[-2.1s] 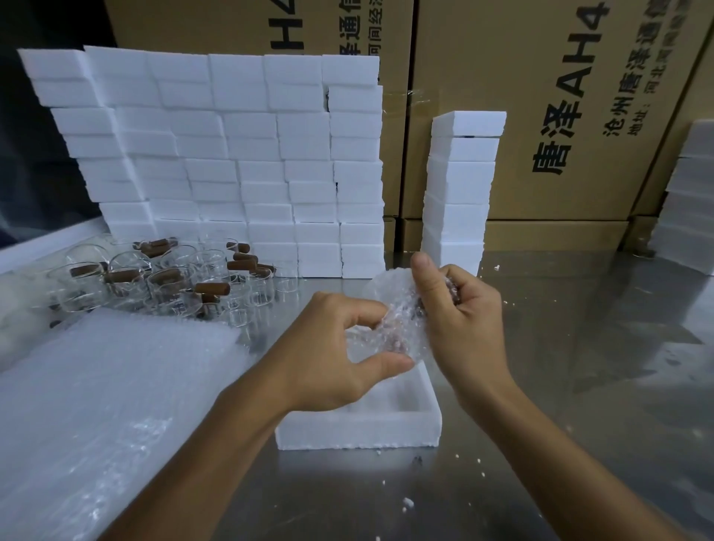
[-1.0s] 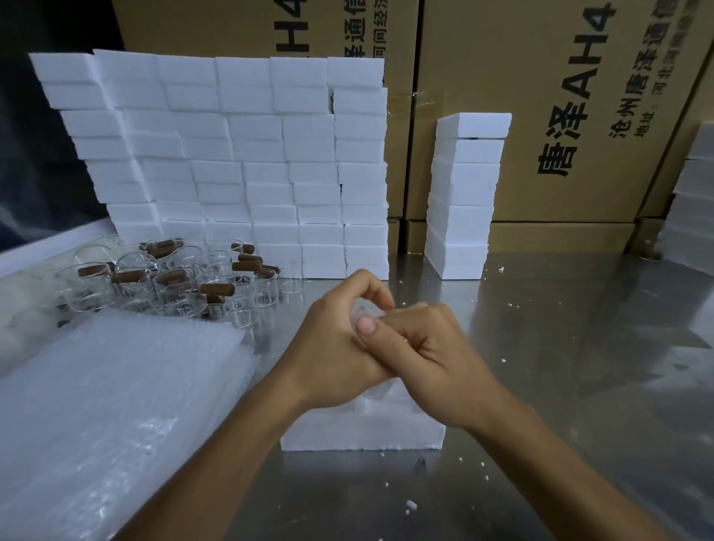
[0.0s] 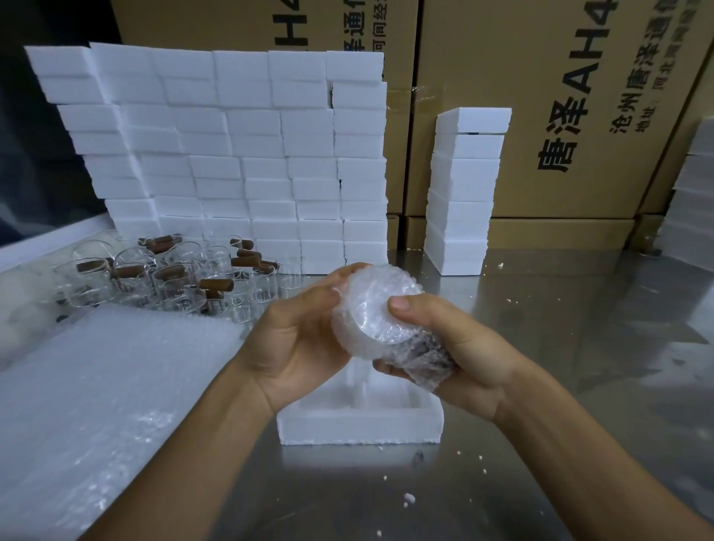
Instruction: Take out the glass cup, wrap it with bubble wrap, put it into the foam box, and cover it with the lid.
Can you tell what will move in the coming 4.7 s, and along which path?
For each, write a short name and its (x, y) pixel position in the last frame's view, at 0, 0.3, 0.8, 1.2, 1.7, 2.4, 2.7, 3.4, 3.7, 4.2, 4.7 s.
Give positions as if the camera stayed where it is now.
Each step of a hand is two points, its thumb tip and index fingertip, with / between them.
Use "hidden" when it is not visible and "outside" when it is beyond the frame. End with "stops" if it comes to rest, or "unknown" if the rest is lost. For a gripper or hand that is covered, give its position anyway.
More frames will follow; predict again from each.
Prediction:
bubble-wrapped glass cup: (382, 318) (380, 323) (364, 324) (373, 320) (340, 359) (353, 360) (353, 361) (353, 360) (352, 361) (355, 361) hidden
white foam box lid: hidden hidden hidden (353, 318) (353, 318) (353, 318) (353, 318) (353, 318) (353, 318) (358, 305) (370, 337)
left hand: (352, 292)/(385, 278) (377, 310)/(397, 296) (348, 352)/(363, 296) (358, 362)/(348, 294) (333, 385)/(339, 330) (346, 376)/(342, 327) (346, 374)/(338, 325) (345, 371)/(343, 324) (343, 371)/(343, 323) (325, 289)/(311, 277) (314, 290)/(299, 289)
right hand: (393, 309)/(361, 308) (375, 328)/(356, 313) (356, 368)/(366, 308) (400, 295)/(398, 288) (363, 334)/(360, 323) (388, 353)/(388, 346) (390, 354)/(388, 348) (388, 349)/(390, 354) (394, 345)/(398, 354) (425, 301)/(423, 294) (435, 299)/(425, 304)

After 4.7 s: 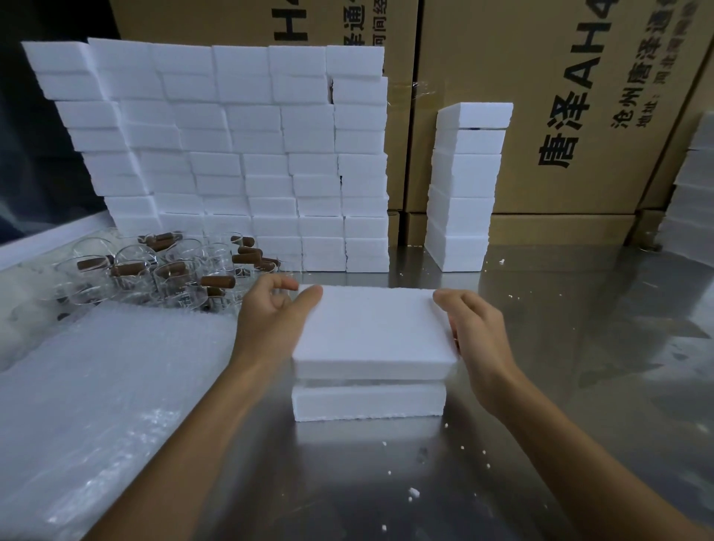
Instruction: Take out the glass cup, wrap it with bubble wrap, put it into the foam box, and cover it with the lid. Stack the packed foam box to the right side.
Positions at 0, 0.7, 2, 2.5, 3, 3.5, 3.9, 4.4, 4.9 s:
white foam box base: (369, 398) (369, 398) (367, 404) (369, 358) (359, 365) (337, 369) (419, 228) hidden hidden
white foam box lid: (374, 332) (365, 345) (365, 349) (375, 320) (366, 326) (339, 327) (423, 207) hidden hidden
left hand: (316, 286)/(301, 285) (316, 310)/(309, 315) (318, 408)/(333, 309) (361, 305)/(326, 290) (353, 305)/(309, 310) (300, 294)/(291, 306) (357, 351)/(359, 356) unknown
right hand: (438, 294)/(428, 299) (407, 311)/(406, 311) (405, 396)/(402, 317) (400, 376)/(420, 308) (382, 385)/(413, 314) (371, 380)/(377, 304) (432, 275)/(462, 211) unknown

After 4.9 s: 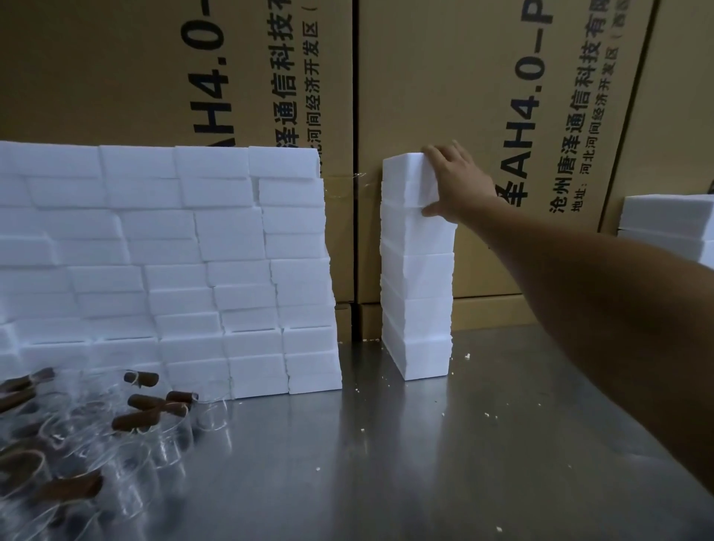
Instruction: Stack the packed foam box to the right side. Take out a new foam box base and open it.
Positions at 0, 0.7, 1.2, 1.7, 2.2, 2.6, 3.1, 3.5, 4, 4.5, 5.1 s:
white foam box base: (290, 192) (290, 192) (290, 192) (298, 239) (310, 317) (328, 426) outside outside outside outside outside
white foam box lid: (283, 163) (283, 163) (283, 163) (285, 196) (289, 293) hidden hidden hidden hidden hidden hidden

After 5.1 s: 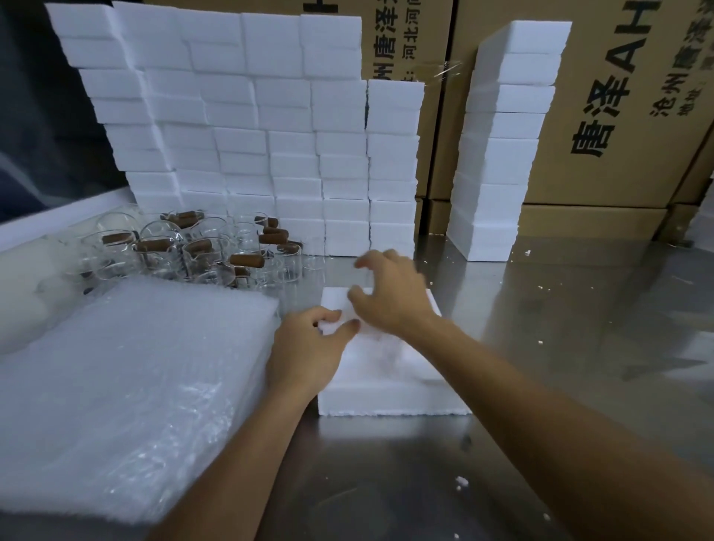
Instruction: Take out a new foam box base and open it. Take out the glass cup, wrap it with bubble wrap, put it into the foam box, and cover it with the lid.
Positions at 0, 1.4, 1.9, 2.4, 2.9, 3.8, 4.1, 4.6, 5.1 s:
glass cup with wooden handle: hidden (395, 278) (393, 288) (398, 274) (400, 274) (430, 234) (431, 240) (424, 247) (407, 278)
bubble wrap pouch: hidden hidden hidden (140, 379) (139, 375) (292, 215) (262, 251) (297, 254) (362, 245)
left hand: (360, 315)/(345, 317) (442, 319)/(403, 239) (384, 320)/(386, 240) (247, 292)/(200, 309) (254, 274)/(229, 296) (362, 240)/(358, 247) (297, 285)/(328, 281) (325, 299)/(350, 243) (360, 309)/(383, 226)
right hand: (353, 287)/(357, 259) (428, 276)/(416, 289) (389, 325)/(411, 284) (395, 312)/(406, 265) (388, 312)/(406, 269) (406, 276)/(446, 244) (404, 285)/(429, 252) (473, 200)/(438, 271) (420, 253)/(385, 279)

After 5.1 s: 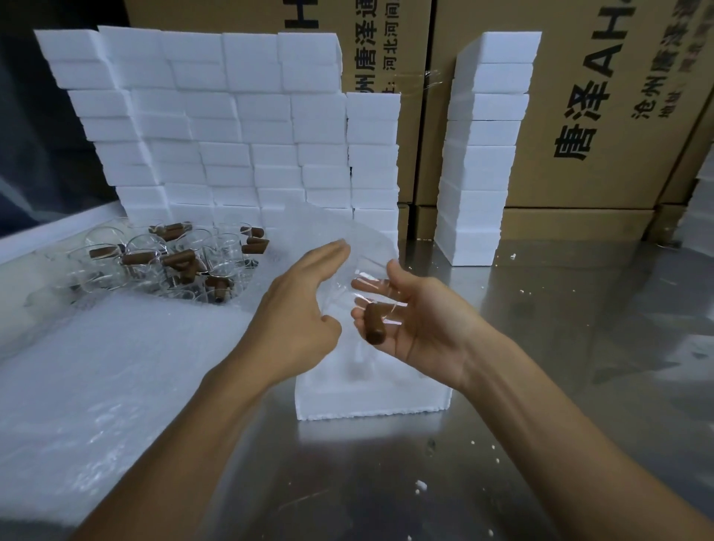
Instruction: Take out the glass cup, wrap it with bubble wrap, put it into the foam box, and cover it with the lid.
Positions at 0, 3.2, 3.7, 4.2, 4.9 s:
glass cup with wooden handle: (371, 288) hidden (333, 318) (323, 309) (332, 277)
bubble wrap pouch: (329, 257) (388, 330) (371, 333) (359, 328) (369, 241)
left hand: (328, 318)/(349, 238) (312, 253)/(307, 227) (318, 285)/(329, 280) (343, 304)/(329, 274) (333, 262)/(327, 255)

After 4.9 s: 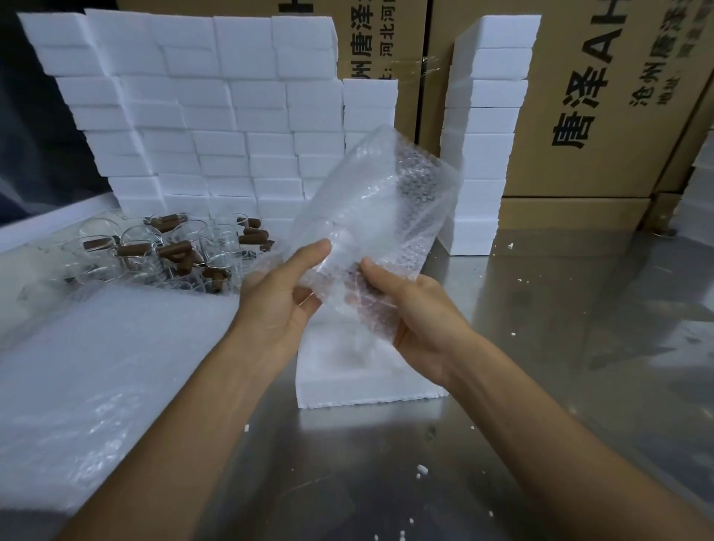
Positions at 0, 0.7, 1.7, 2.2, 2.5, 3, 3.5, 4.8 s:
glass cup with wooden handle: (331, 265) (330, 284) (328, 294) (336, 300) (347, 296) (380, 286) (384, 287) (340, 275)
bubble wrap pouch: (368, 229) (362, 221) (352, 229) (345, 262) (353, 288) (364, 272) (385, 270) (339, 266)
left hand: (332, 250)/(326, 244) (348, 276)/(347, 267) (342, 264)/(346, 258) (353, 272)/(359, 262) (353, 271)/(362, 262) (297, 232)/(276, 211) (419, 315)/(400, 257) (384, 303)/(355, 258)
right hand: (359, 264)/(347, 266) (371, 268)/(369, 273) (388, 246)/(405, 207) (378, 249)/(392, 300) (388, 251)/(415, 298) (428, 262)/(439, 288) (438, 248)/(446, 283) (362, 263)/(364, 302)

